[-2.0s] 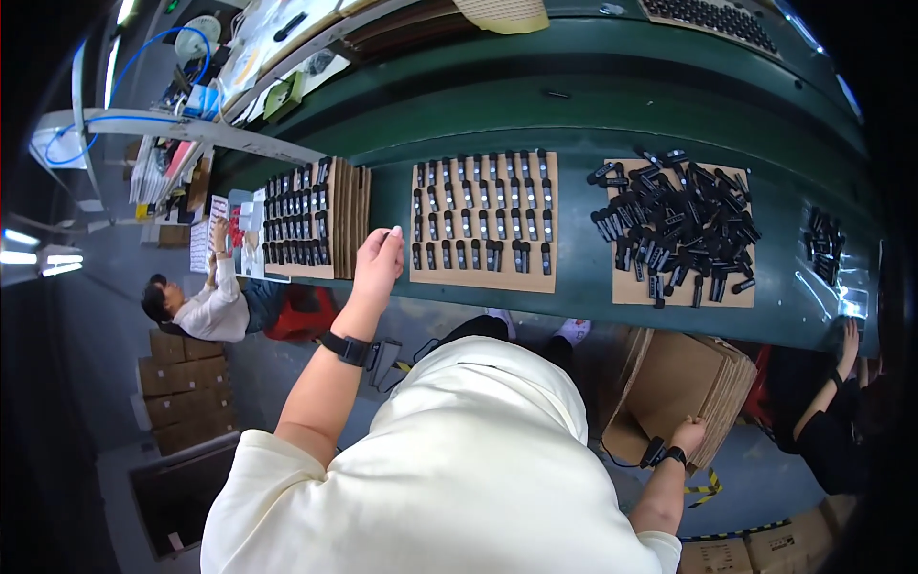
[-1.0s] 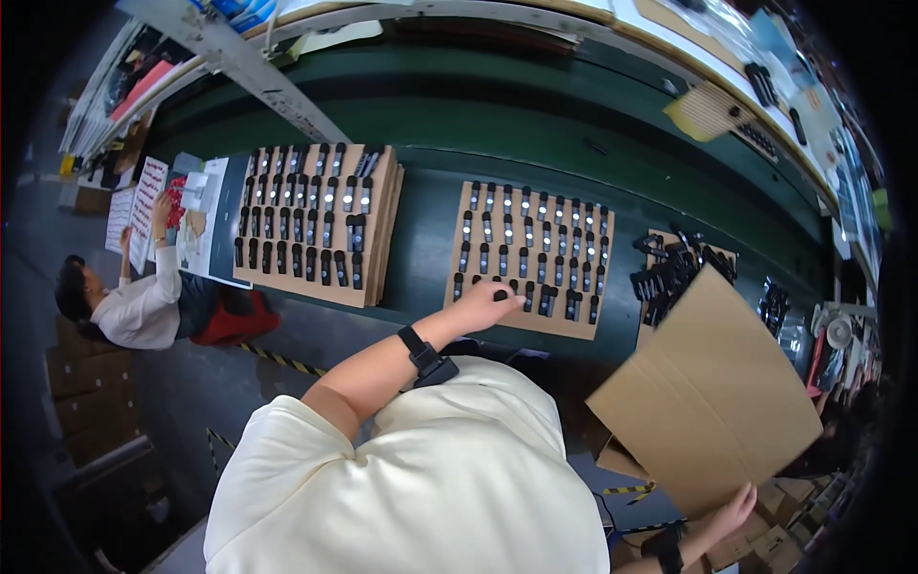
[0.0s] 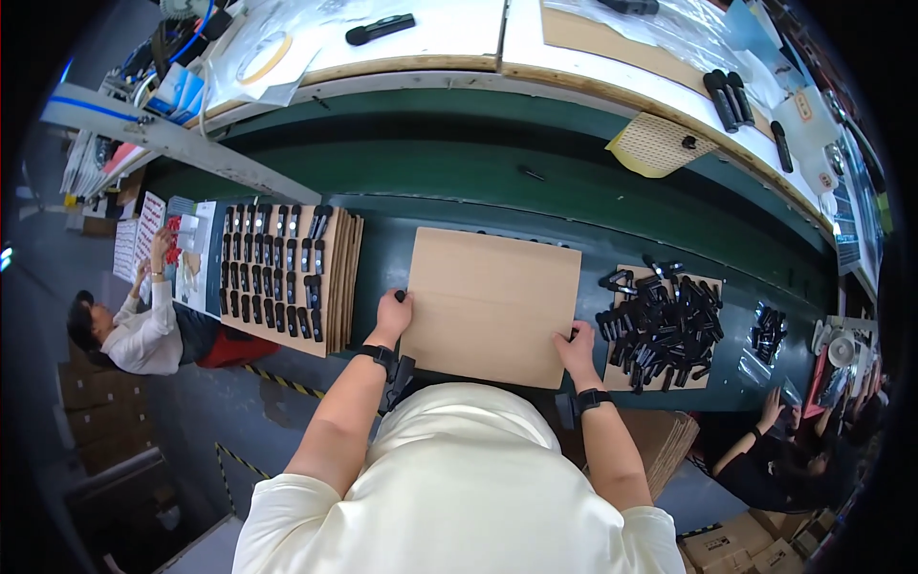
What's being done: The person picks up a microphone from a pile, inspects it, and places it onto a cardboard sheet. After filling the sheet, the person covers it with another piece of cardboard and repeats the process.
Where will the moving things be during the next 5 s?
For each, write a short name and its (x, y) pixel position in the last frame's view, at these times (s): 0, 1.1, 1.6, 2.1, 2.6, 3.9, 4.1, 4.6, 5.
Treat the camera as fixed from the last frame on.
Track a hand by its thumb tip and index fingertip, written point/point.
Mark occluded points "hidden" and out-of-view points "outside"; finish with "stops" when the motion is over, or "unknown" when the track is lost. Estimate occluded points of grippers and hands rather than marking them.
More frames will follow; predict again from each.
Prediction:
small black microphone: (400, 296) (405, 303) (424, 348) (435, 351) (430, 358) (424, 252) (430, 246) stops
left hand: (411, 295)/(405, 296) (419, 284)/(427, 281) (410, 354)/(446, 310) (426, 356)/(432, 329) (436, 363)/(436, 343) (426, 261)/(432, 258) (420, 260)/(419, 254) (430, 255)/(424, 241) (408, 201)/(401, 193)
right hand: (554, 336)/(571, 324) (546, 330)/(555, 309) (462, 362)/(462, 332) (463, 371)/(467, 337) (462, 365)/(460, 338) (444, 242)/(442, 233) (445, 238)/(446, 231) stops

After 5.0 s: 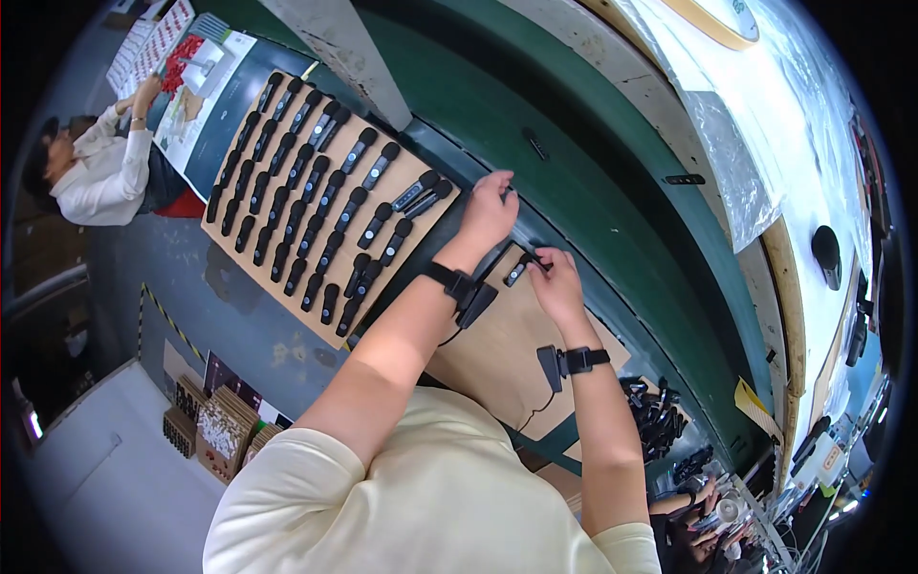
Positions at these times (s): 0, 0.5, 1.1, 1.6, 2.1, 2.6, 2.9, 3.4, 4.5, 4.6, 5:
small black microphone: (536, 145) (521, 133) (595, 318) (582, 506) (567, 530) (561, 538) (565, 541) (568, 534) (551, 327) (545, 308) (532, 281)
left hand: (512, 194)/(507, 175) (529, 157)/(526, 146) (564, 329)/(582, 307) (556, 505)/(575, 486) (546, 519)/(571, 515) (546, 518)/(573, 524) (548, 515)/(576, 521) (552, 518)/(580, 512) (494, 289)/(497, 281) (496, 280)/(499, 272) (510, 274)/(504, 264)
right hand: (532, 266)/(540, 253) (564, 360)/(568, 348) (598, 378)/(607, 361) (578, 504)/(613, 487) (561, 521)/(591, 508) (562, 515)/(589, 523) unknown

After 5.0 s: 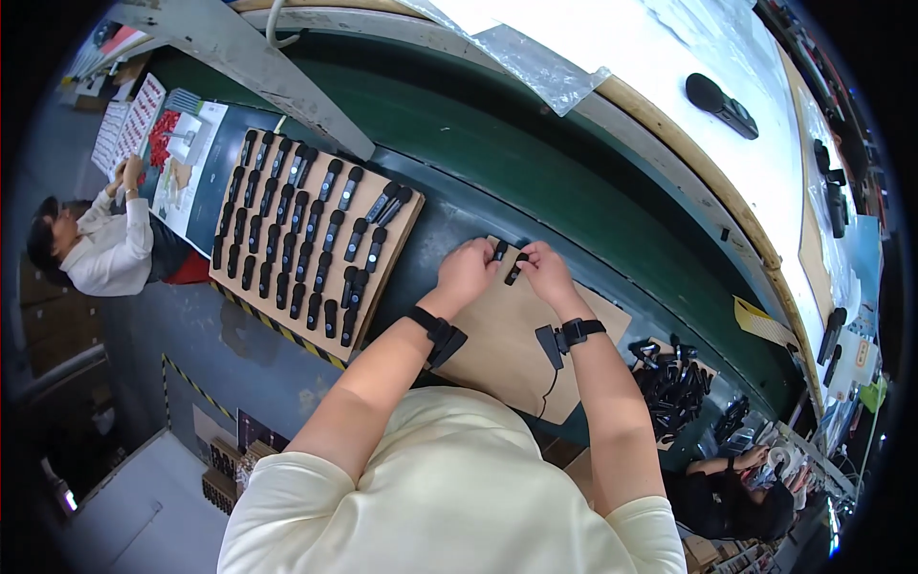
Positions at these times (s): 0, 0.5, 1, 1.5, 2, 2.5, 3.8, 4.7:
small black microphone: hidden hidden hidden hidden hidden hidden (648, 392) (587, 449)
left hand: (494, 266)/(487, 259) (498, 267)/(490, 257) (497, 266)/(487, 257) (496, 264)/(487, 254) (495, 265)/(483, 254) (487, 266)/(473, 253) (524, 356)/(520, 351) (562, 445)/(579, 428)

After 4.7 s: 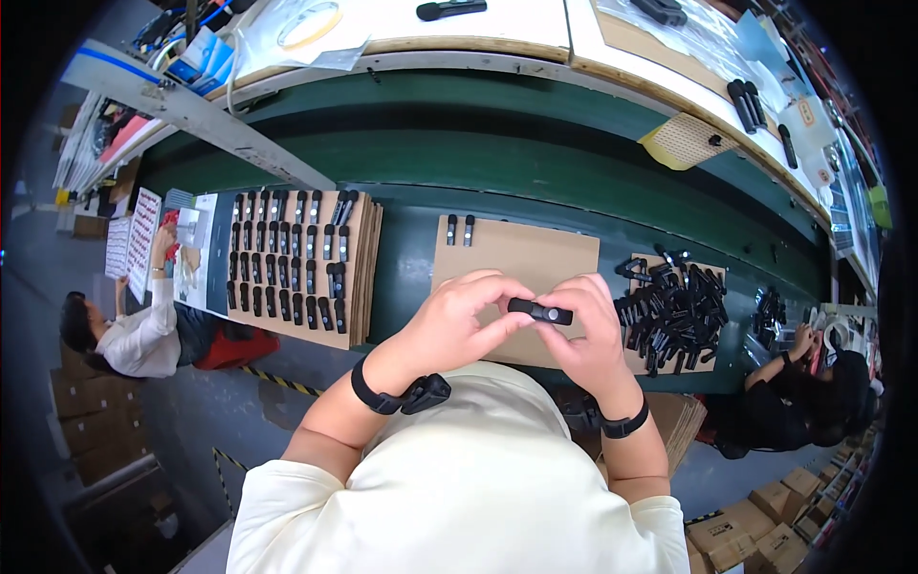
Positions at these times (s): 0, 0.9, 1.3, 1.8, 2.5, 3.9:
small black microphone: (541, 311) (524, 320) (525, 324) (498, 276) (496, 256) (487, 232)
left hand: (521, 323)/(527, 298) (507, 334)/(519, 305) (506, 337)/(520, 309) (496, 284)/(513, 277) (478, 276)/(478, 280) (449, 247)/(449, 245)
right hand: (539, 321)/(548, 299) (534, 333)/(540, 306) (538, 333)/(541, 311) (532, 311)/(524, 292) (500, 250)/(500, 236) (605, 254)/(606, 250)

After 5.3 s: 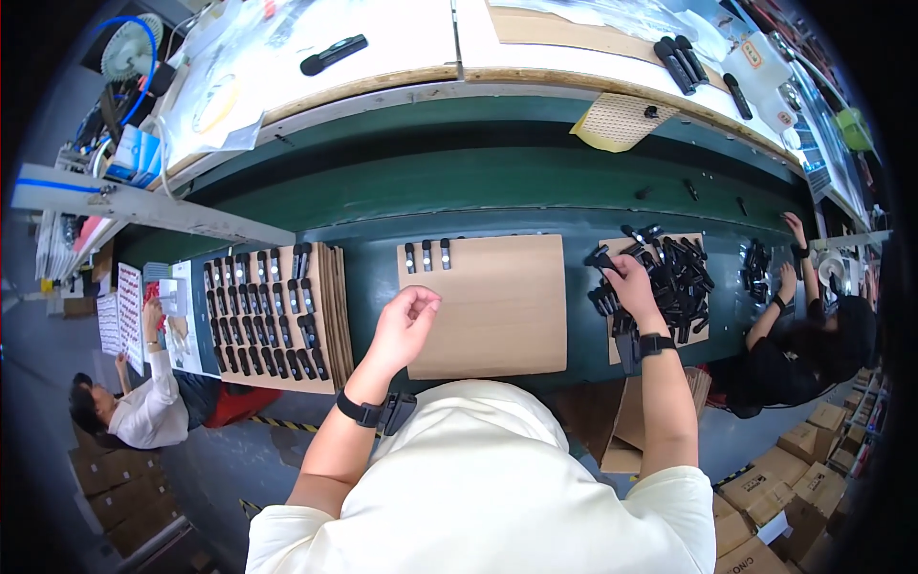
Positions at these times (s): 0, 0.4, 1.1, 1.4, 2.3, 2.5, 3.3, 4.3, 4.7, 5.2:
small black microphone: (607, 265) (531, 293) (472, 381) (471, 382) (440, 311) (456, 313) (465, 253) stops
small black microphone: (595, 257) (508, 283) (483, 296) (483, 296) (483, 296) hidden hidden (507, 282) (481, 325) (473, 344)
left hand: (436, 304)/(437, 301) (483, 304)/(485, 297) (459, 370)/(455, 365) (466, 378)/(459, 367) (452, 305)/(466, 298) (469, 306)/(476, 304) (464, 309)/(460, 304) (444, 311)/(441, 302) (454, 333)/(456, 311) (452, 364)/(450, 332)
right hand: (607, 274)/(609, 265) (534, 302)/(534, 287) (491, 374)/(485, 353) (489, 374)/(484, 354) (478, 326)/(474, 302) (475, 299)/(471, 274) (469, 250)/(472, 240) (516, 288)/(506, 278) (486, 334)/(481, 312) (482, 362)/(477, 331)

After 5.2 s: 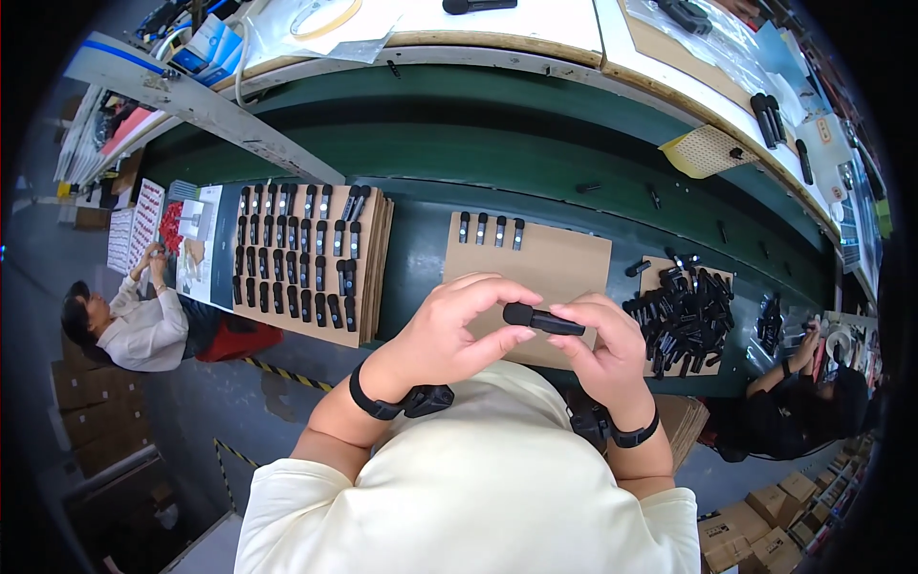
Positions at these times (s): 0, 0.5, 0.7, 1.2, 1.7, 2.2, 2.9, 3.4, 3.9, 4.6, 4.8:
small black microphone: (544, 320) (541, 330) (542, 331) (542, 315) (546, 303) (541, 283) (537, 237) stops
small black microphone: (588, 187) (588, 187) (588, 187) (588, 187) (588, 187) (588, 187) (588, 187) (588, 187) (481, 132) (490, 111) (493, 102)
small black microphone: (654, 197) (654, 197) (654, 197) (654, 197) (654, 197) (654, 197) (654, 197) (654, 197) (611, 163) (561, 130) (563, 148)
left hand: (524, 336)/(532, 303) (521, 338)/(536, 310) (521, 340)/(536, 311) (528, 335)/(534, 299) (531, 318)/(531, 292) (533, 299)/(527, 282) (464, 242)/(460, 237) (462, 205)/(458, 202) (461, 188)/(457, 185) (461, 179)/(459, 168) (459, 202)/(454, 194)
right hand: (550, 340)/(556, 307) (551, 338)/(558, 310) (554, 339)/(559, 313) (552, 331)/(562, 304) (590, 280)/(567, 273) (540, 300)/(544, 273) (533, 240)/(538, 229) (534, 237)/(540, 228) (563, 194)/(568, 190) (564, 228)/(569, 212) (563, 254)/(570, 235)

